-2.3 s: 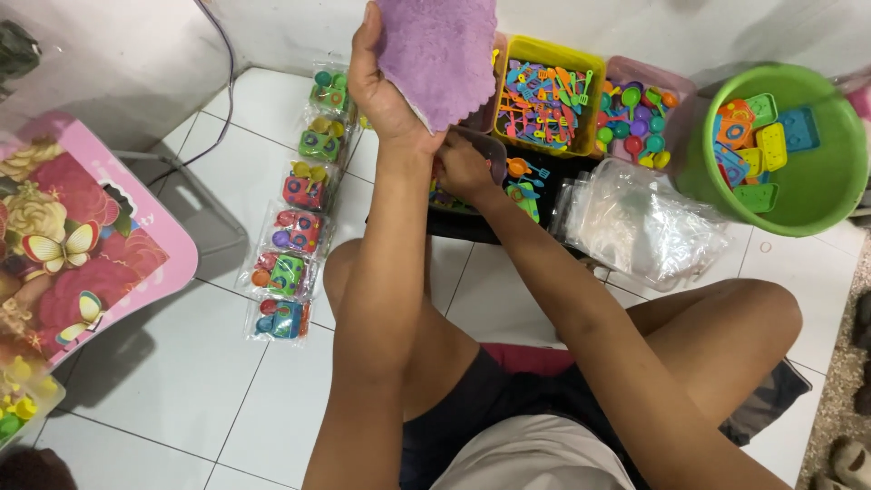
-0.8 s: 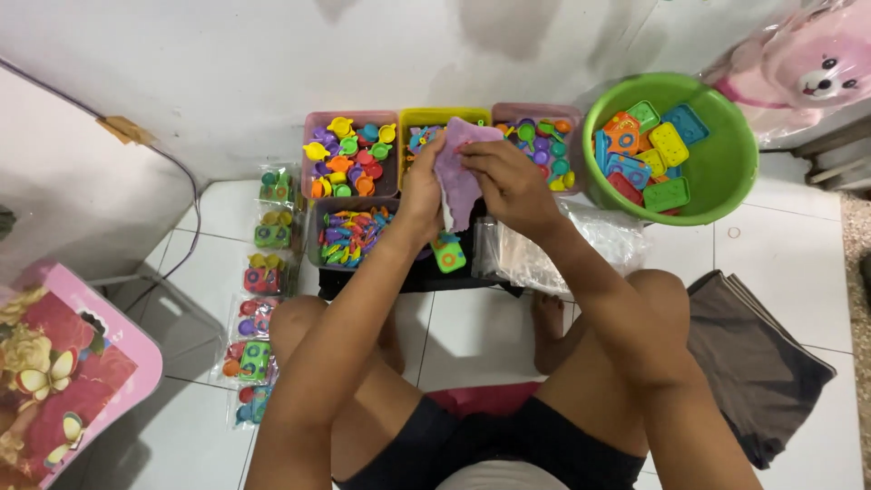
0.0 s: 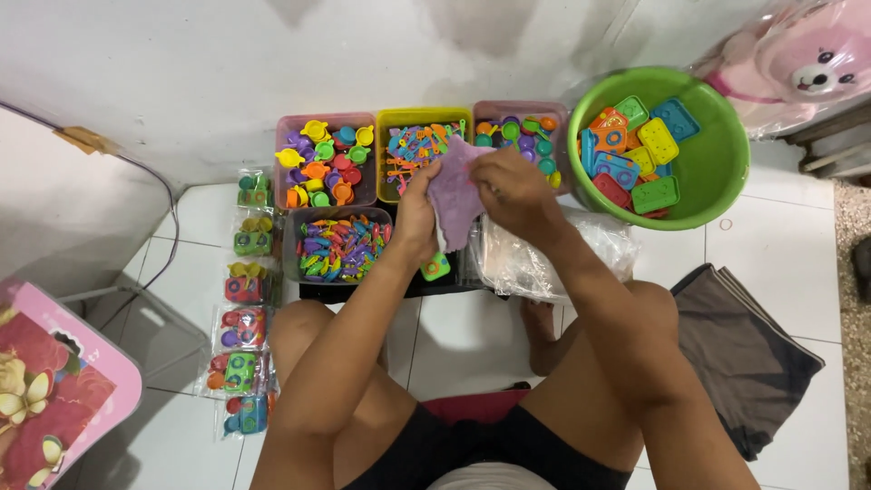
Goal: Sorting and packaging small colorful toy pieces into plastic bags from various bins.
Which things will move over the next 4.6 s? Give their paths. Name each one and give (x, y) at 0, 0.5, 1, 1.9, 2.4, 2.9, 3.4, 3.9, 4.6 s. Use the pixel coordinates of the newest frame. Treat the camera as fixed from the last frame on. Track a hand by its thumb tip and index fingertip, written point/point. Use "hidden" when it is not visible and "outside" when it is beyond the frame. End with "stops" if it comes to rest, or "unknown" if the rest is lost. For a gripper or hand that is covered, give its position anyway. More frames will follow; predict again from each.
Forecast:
right hand: (476, 172)/(472, 178) (472, 174)/(471, 176) (467, 176)/(468, 171) (465, 178)/(468, 178) (473, 180)/(469, 182) (467, 191)/(463, 198) (473, 183)/(471, 188) (466, 192)/(465, 195) (473, 189)/(470, 189)

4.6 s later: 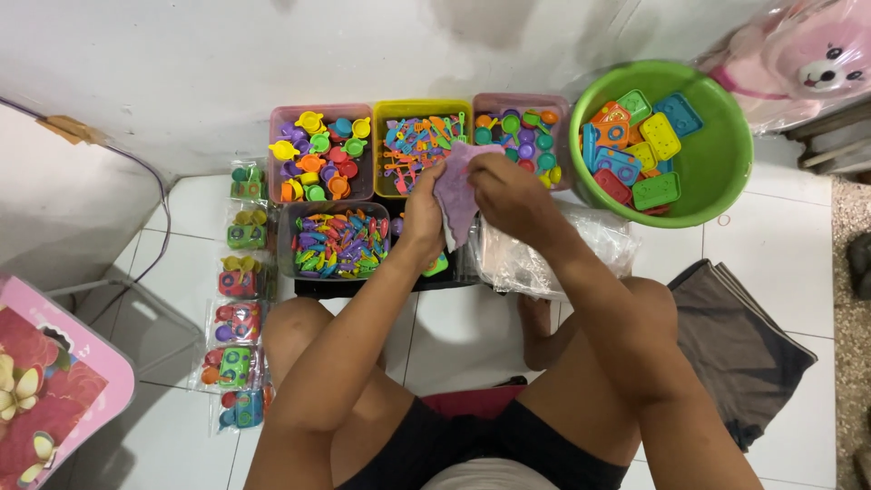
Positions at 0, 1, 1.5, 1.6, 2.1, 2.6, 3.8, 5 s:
right hand: (476, 181)/(473, 181) (467, 192)/(475, 196) (475, 182)/(485, 188) (482, 170)/(485, 178) (473, 181)/(474, 186) (487, 165)/(486, 174) (476, 183)/(480, 189) (472, 180)/(473, 185)

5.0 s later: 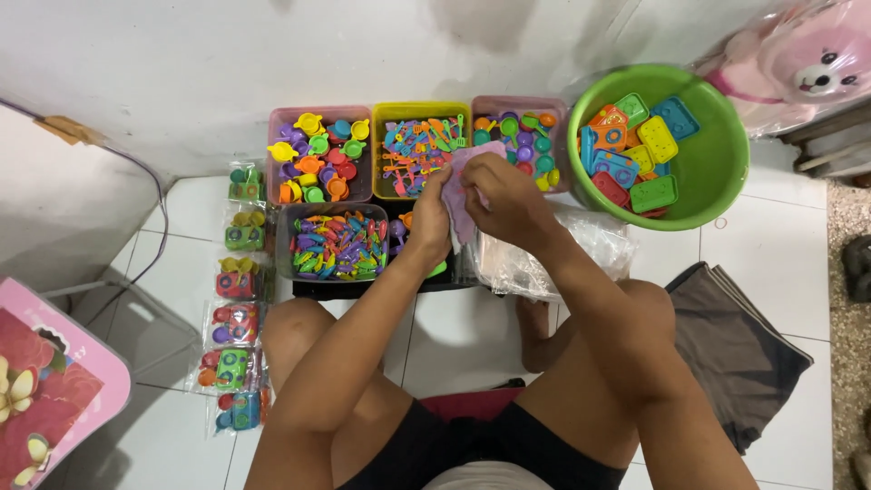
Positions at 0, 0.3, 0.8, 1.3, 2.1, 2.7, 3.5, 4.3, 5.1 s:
left hand: (443, 166)/(459, 168) (444, 162)/(463, 167) (440, 166)/(458, 171) (444, 163)/(462, 168) (425, 159)/(445, 159) (429, 158)/(446, 162) (424, 153)/(435, 162) (430, 161)/(446, 164) (430, 158)/(448, 162)
right hand: (470, 182)/(471, 187) (476, 174)/(478, 178) (469, 186)/(473, 193) (477, 173)/(479, 175) (476, 163)/(479, 168) (473, 170)/(471, 169) (475, 169)/(469, 172) (470, 177)/(467, 181) (475, 173)/(472, 179)

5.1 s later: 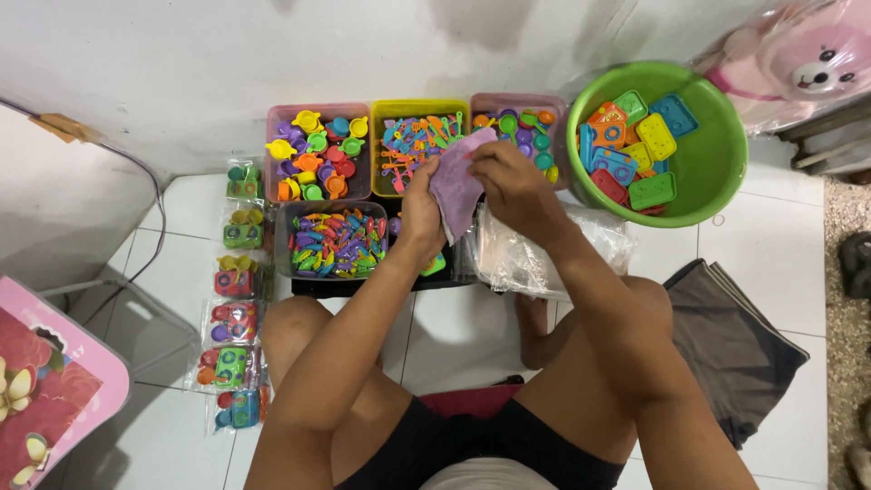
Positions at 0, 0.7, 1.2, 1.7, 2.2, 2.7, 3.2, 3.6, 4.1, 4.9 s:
purple cloth: (456, 182) (462, 186) (465, 186) (465, 187) (462, 182) (461, 183) (457, 187) (426, 197) (324, 209) (376, 253)
small red toy utensil: (471, 155) hidden hidden hidden hidden hidden (479, 149) (476, 157) (437, 212) hidden
left hand: (431, 154)/(448, 158) (438, 156)/(458, 161) (440, 157)/(463, 161) (435, 159)/(460, 163) (440, 153)/(464, 159) (436, 153)/(460, 157) (437, 150)/(456, 150) (410, 172)/(426, 171) (352, 210)/(344, 222) (388, 211)/(363, 208)
right hand: (476, 169)/(473, 175) (475, 174)/(469, 180) (484, 162)/(474, 163) (477, 179)/(464, 179) (479, 170)/(469, 169) (487, 158)/(476, 156) (484, 158)/(481, 141) (485, 163)/(488, 135) (440, 221)/(433, 202) (526, 200)/(525, 189)

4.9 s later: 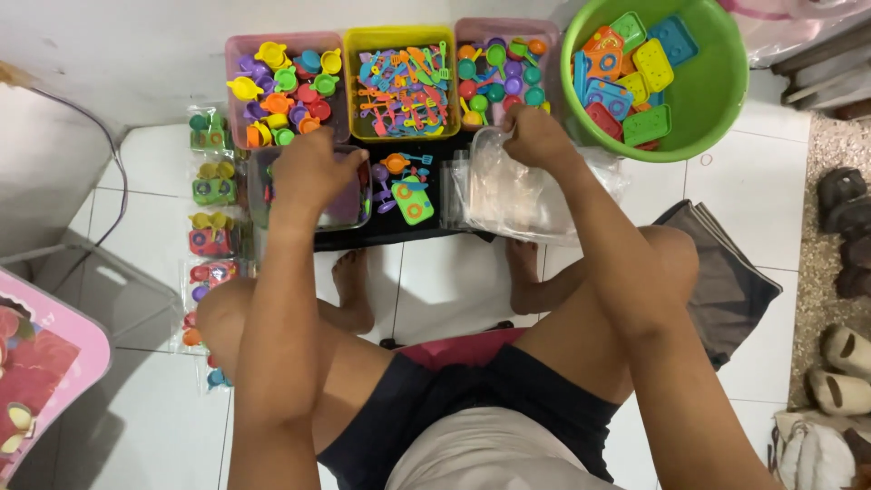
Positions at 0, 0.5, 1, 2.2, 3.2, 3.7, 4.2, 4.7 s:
purple cloth: (346, 195) (306, 195) stops
green toy stove with small toy pieces: (412, 200) (412, 200) (412, 200) (412, 200) (412, 200) (384, 211) (382, 212) (405, 147)
clear plastic bag: (506, 170) (464, 173) (394, 87) (359, 81) (354, 118) (371, 129) (374, 118) (341, 71)
left hand: (360, 157)/(333, 155) (443, 95)/(466, 132) (350, 61)/(358, 28) (303, 45)/(319, 39) (272, 45)/(291, 16) (316, 46)/(337, 22) (330, 40)/(349, 16) (323, 34)/(344, 15)
right hand: (508, 144)/(507, 132) (453, 159)/(443, 146) (418, 192)/(414, 182) (407, 180)/(409, 168) (420, 200)/(428, 197) (423, 218)/(399, 179) (419, 211)/(378, 166) (431, 151)/(417, 139)

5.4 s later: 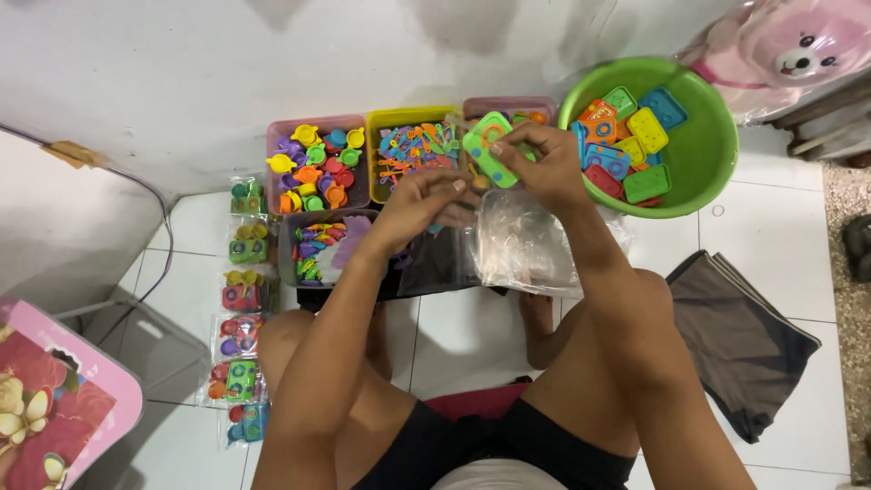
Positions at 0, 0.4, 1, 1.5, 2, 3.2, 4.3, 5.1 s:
green toy stove with small toy pieces: (491, 150) (505, 139) (504, 128) (499, 135) (490, 160) (483, 183) (463, 171) (459, 172)
clear plastic bag: (452, 218) (451, 225) (457, 229) (456, 233) (455, 235) (461, 232) (460, 209) (461, 203)
left hand: (460, 185)/(470, 182) (463, 185)/(468, 180) (467, 193)/(468, 192) (467, 198)/(471, 201) (467, 194)/(469, 194) (473, 193)/(477, 183) (451, 162)/(458, 160) (446, 156)/(458, 156)
right hand: (495, 150)/(498, 149) (509, 133)/(508, 142) (508, 134)/(513, 104) (506, 150)/(516, 99) (488, 163)/(498, 120) (496, 146)/(498, 126) (494, 138)/(498, 137) (484, 148)/(482, 151)

